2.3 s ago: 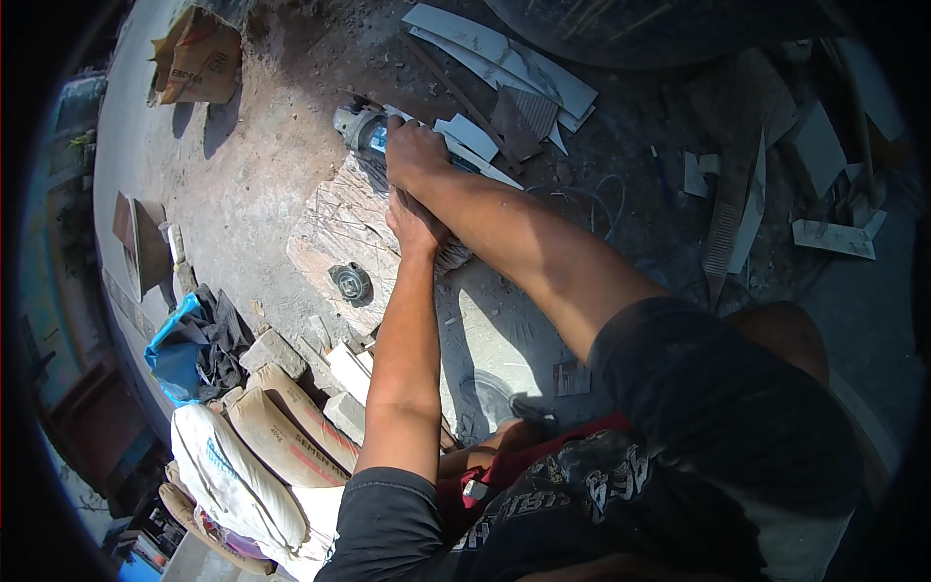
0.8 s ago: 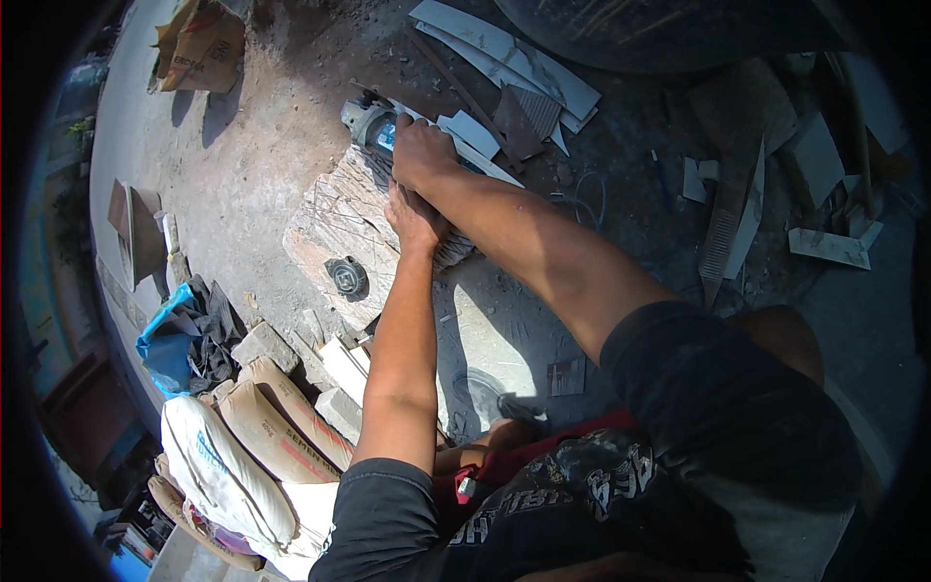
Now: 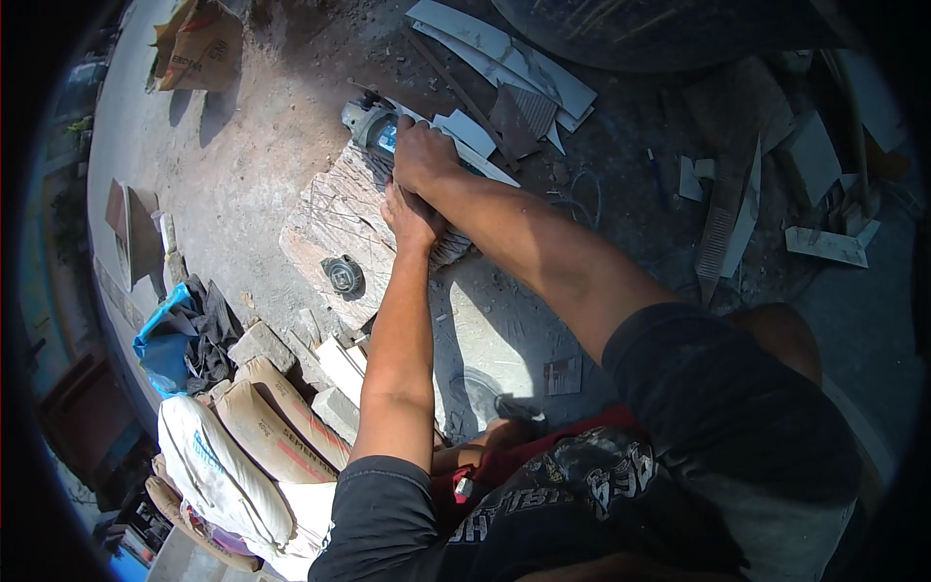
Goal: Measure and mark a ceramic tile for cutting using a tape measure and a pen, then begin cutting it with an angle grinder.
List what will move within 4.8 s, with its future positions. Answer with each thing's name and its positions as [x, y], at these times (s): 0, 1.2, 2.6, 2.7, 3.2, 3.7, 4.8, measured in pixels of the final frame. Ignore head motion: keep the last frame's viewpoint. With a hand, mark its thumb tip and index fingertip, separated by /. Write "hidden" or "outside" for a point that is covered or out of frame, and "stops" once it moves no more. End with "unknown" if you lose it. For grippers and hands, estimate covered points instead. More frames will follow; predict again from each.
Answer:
angle grinder with blue label: [394, 140] [400, 145] [401, 147] [401, 147] [404, 148] [408, 150] [417, 155]
right hand: [402, 165]/[414, 129] [406, 172]/[420, 133] [405, 173]/[422, 133] [405, 173]/[422, 133] [407, 173]/[425, 134] [408, 175]/[429, 138] [410, 183]/[437, 143]

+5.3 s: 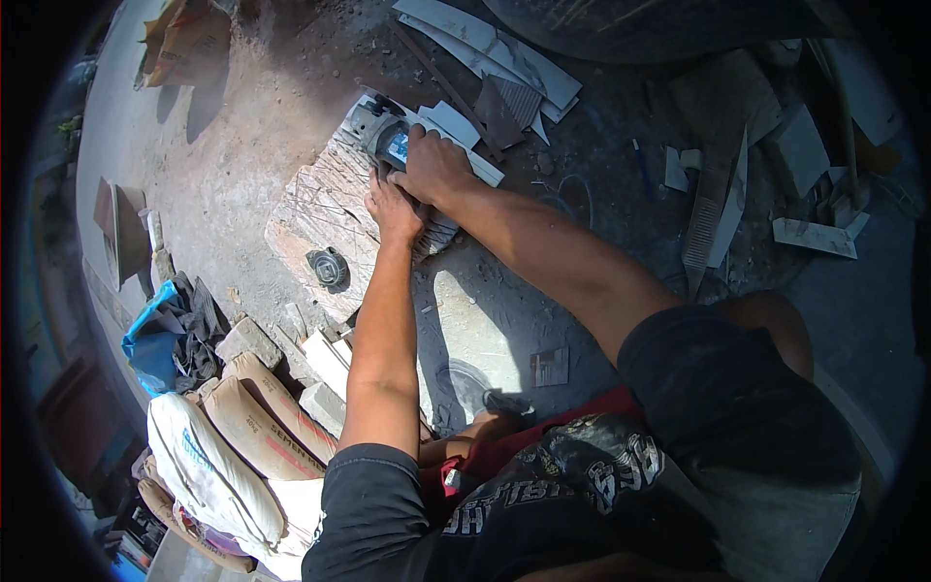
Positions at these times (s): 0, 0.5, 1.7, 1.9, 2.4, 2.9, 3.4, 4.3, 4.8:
right hand: [397, 177]/[425, 135] [398, 178]/[427, 139] [407, 183]/[433, 144] [408, 184]/[435, 145] [408, 182]/[435, 145] [411, 185]/[436, 145] stops

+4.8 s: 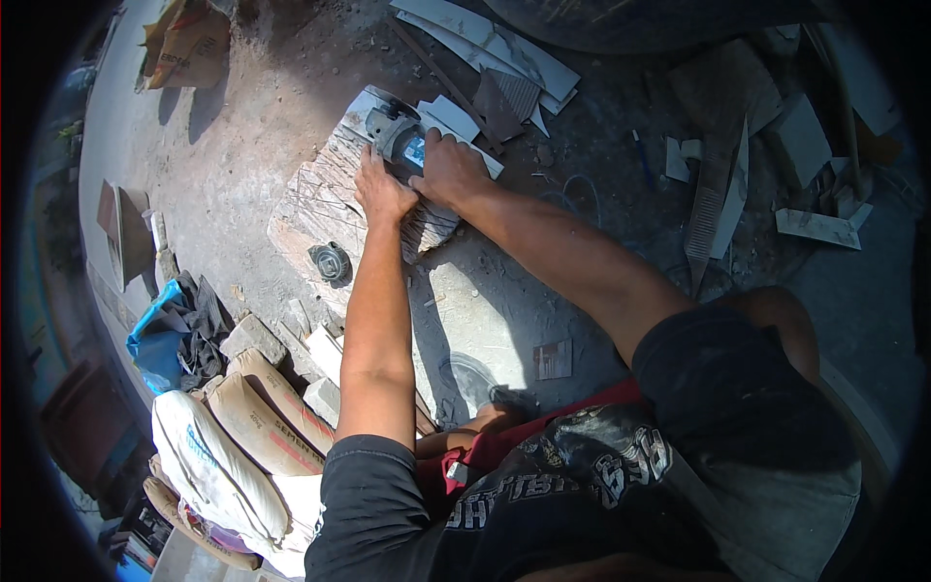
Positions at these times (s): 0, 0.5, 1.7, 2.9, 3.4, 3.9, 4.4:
angle grinder with blue label: [420, 153] [423, 154] [428, 157] [434, 162] [436, 164] stops
right hand: [416, 179]/[439, 141] [419, 181]/[442, 143] [428, 184]/[447, 147] [431, 190]/[452, 152] [433, 191]/[456, 152] stops

